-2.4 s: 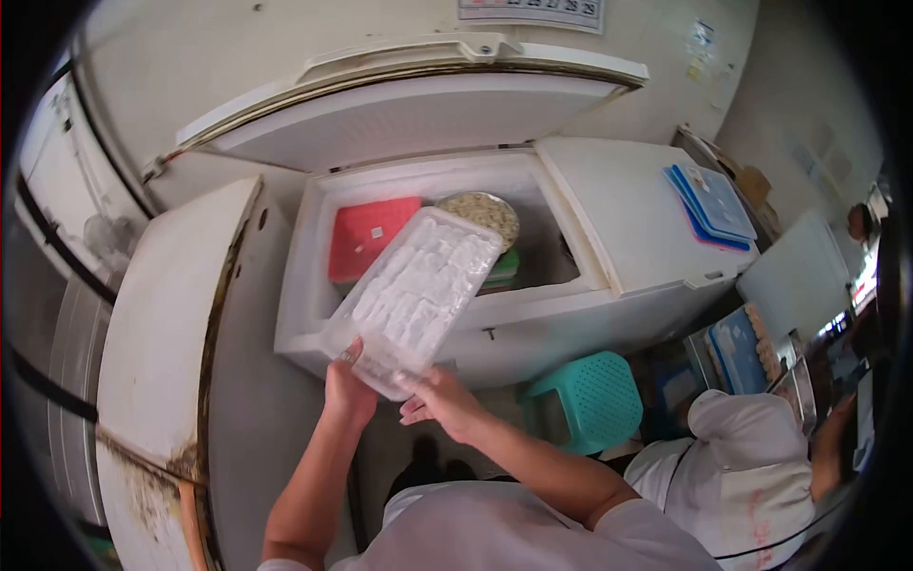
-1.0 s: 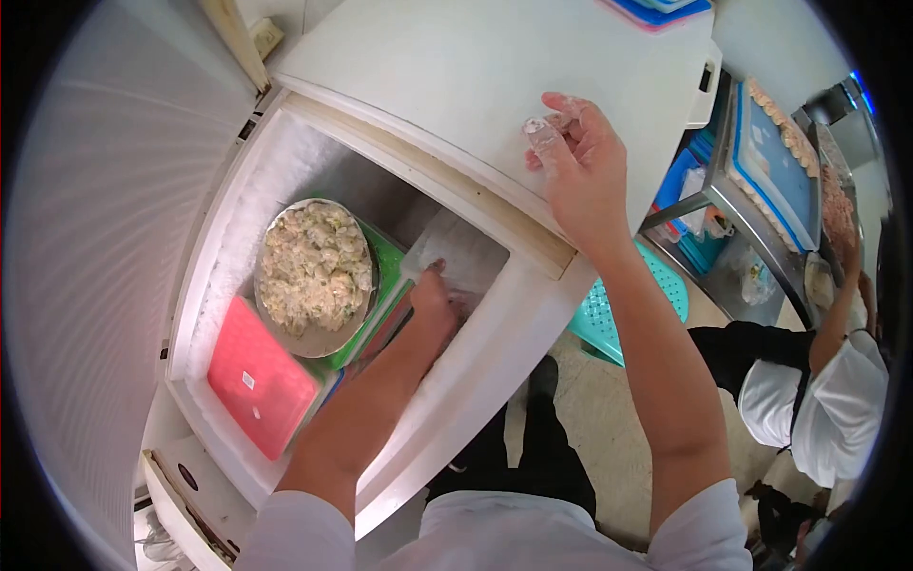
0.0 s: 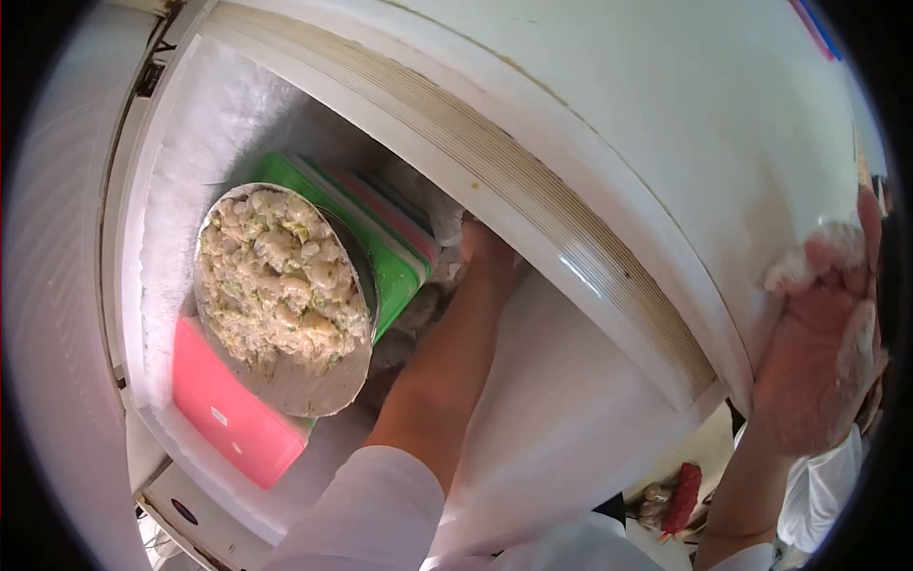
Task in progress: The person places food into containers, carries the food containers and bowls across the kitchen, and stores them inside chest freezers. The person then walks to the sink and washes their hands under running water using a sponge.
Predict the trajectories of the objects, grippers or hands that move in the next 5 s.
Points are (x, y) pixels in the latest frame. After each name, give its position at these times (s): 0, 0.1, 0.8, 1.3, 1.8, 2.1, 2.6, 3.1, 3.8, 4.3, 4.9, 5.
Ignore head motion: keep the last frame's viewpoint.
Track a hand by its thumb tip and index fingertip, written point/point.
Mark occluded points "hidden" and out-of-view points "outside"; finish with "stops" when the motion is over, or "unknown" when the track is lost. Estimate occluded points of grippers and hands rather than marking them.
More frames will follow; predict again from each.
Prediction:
clear plastic food container: (439, 217) (438, 214) (460, 186) hidden hidden hidden hidden hidden hidden hidden hidden hidden
white chest freezer lid: (60, 271) (60, 271) (60, 271) (60, 271) hidden hidden outside hidden hidden hidden hidden hidden
left hand: (468, 210)/(483, 206) (464, 205)/(480, 202) (477, 204)/(486, 197) (505, 357)/(495, 313) unknown
right hand: (860, 332)/(843, 192) (857, 340)/(847, 201) (846, 325)/(860, 227) (659, 532)/(685, 513) outside outside outside outside outside/(714, 569) (755, 534)/(755, 530) (840, 445)/(840, 440) (848, 433)/(847, 429)

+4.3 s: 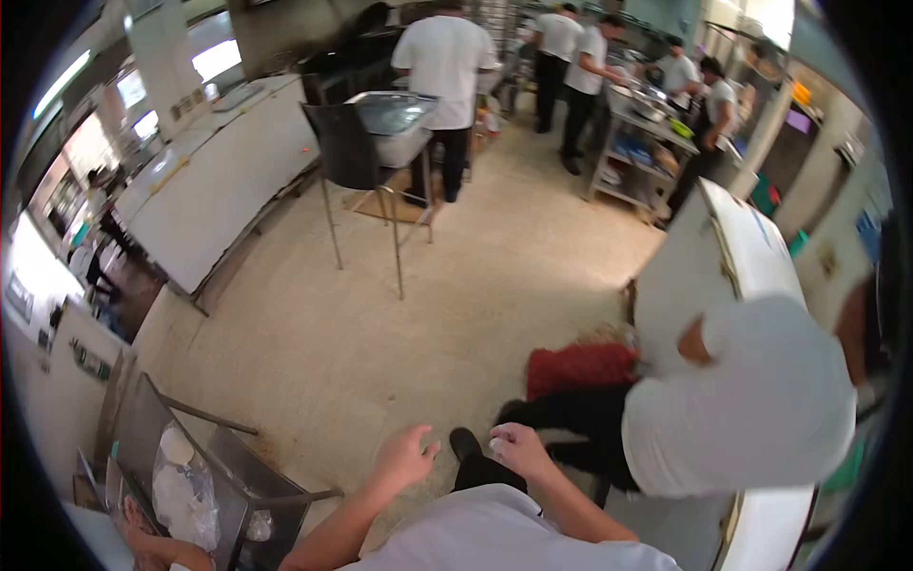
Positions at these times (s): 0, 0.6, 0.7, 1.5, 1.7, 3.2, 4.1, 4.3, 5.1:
left hand: (437, 449)/(426, 432) (264, 304)/(261, 308) (246, 268)/(243, 271) (211, 182)/(209, 185) (227, 168)/(226, 171) (380, 38)/(382, 39) (422, 32)/(423, 32) (429, 31)/(430, 31) (453, 21)/(454, 22)
right hand: (493, 443)/(490, 435) (278, 259)/(279, 259) (264, 240)/(266, 242) (240, 151)/(243, 155) (259, 136)/(262, 140) (394, 52)/(395, 54) (435, 30)/(435, 32) (446, 34)/(446, 35) (465, 23)/(465, 24)

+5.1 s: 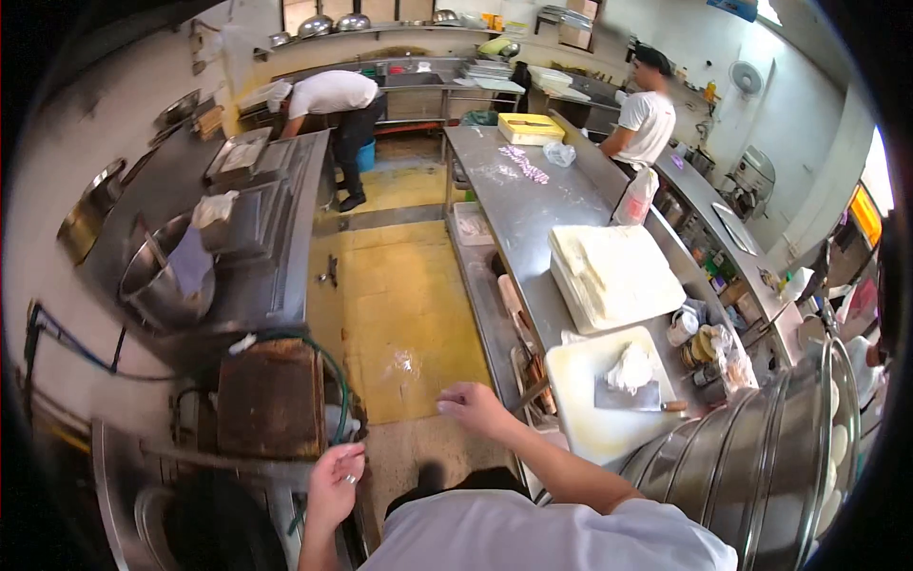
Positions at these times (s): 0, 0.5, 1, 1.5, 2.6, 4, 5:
pink checkered cloth: (525, 166) (525, 166) (525, 166) (525, 166) (513, 130) (457, 81) hidden
left hand: (361, 464)/(360, 451) (437, 236)/(437, 231) (408, 180)/(410, 180) (438, 136)/(440, 137) (439, 114)/(442, 116) (392, 100)/(392, 101) (403, 75)/(404, 76)
right hand: (442, 405)/(443, 402) (477, 254)/(475, 259) (456, 162)/(456, 166) (496, 157)/(497, 160) (530, 133)/(533, 138) (412, 91)/(411, 94) (409, 64)/(409, 65)

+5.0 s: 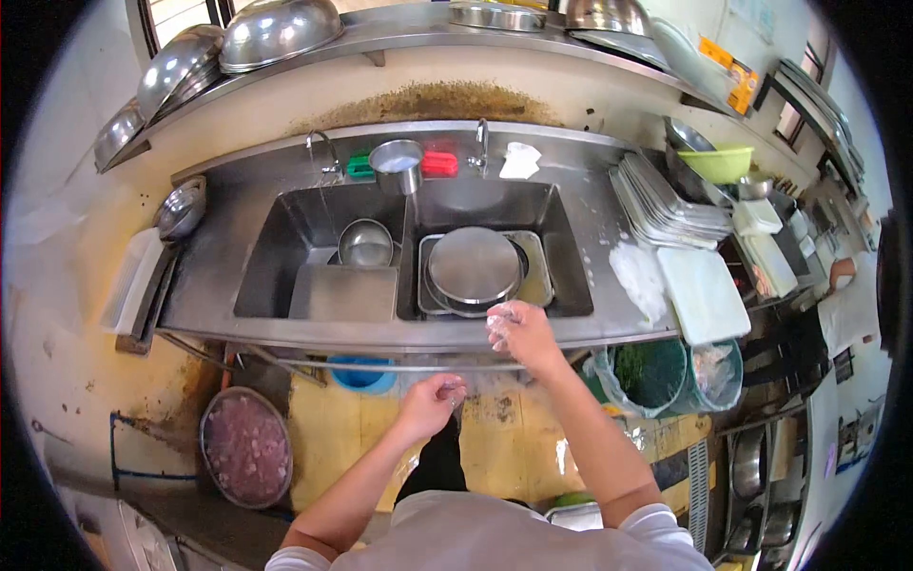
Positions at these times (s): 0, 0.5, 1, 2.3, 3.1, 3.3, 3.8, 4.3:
red scrub brush: (438, 164) (438, 164) (438, 164) (457, 177) (470, 206) stops
left hand: (461, 392)/(462, 383) (449, 252)/(456, 241) (457, 215)/(458, 213) (460, 175)/(464, 181) (456, 182)/(466, 201) (452, 182)/(460, 201) stops
right hand: (491, 322)/(488, 316) (464, 175)/(463, 177) (466, 147)/(465, 148) (458, 175)/(463, 171) (473, 176)/(472, 183) (465, 187)/(467, 191) (466, 185)/(468, 194) (471, 194)/(471, 198)

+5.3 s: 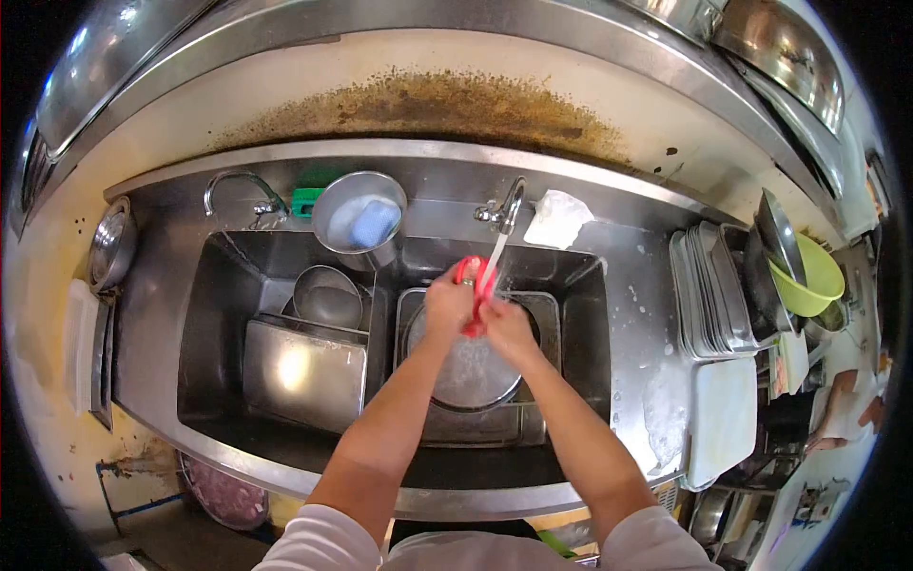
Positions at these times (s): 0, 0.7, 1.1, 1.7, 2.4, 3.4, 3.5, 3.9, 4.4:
red scrub brush: (475, 294) (472, 282) (454, 296) (473, 296) (495, 266) (494, 292) (482, 309) (502, 307) (483, 307)
left hand: (474, 256)/(465, 278) (477, 258)/(481, 277) (457, 272)/(452, 285) (472, 266)/(472, 284) (486, 263)/(488, 264) (478, 302)/(488, 293) (473, 289)/(483, 282) (470, 294)/(473, 293) (474, 296)/(479, 291)
right hand: (488, 301)/(484, 311) (492, 270)/(495, 280) (473, 260)/(471, 282) (487, 256)/(483, 280) (499, 264)/(515, 268) (499, 268)/(510, 288) (494, 279)/(504, 297) (507, 275)/(514, 296) (499, 270)/(502, 287)

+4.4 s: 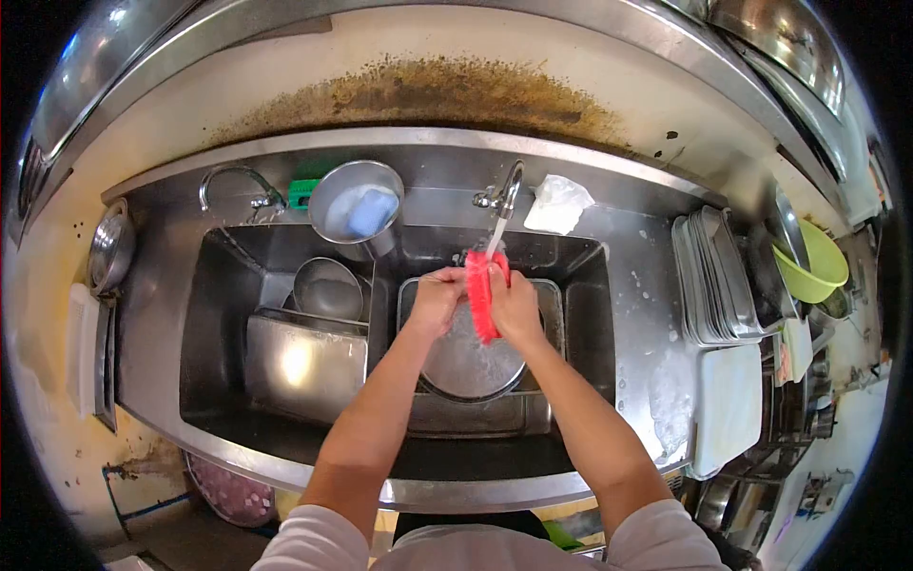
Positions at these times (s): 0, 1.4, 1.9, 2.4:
red scrub brush: (484, 294) (460, 284) (440, 292) (497, 296)
left hand: (474, 283)/(479, 278) (446, 248)/(463, 262) (424, 264)/(429, 277) (493, 271)/(477, 281)
right hand: (499, 256)/(503, 274) (469, 250)/(471, 281) (450, 289)/(456, 294) (466, 203)/(475, 202)

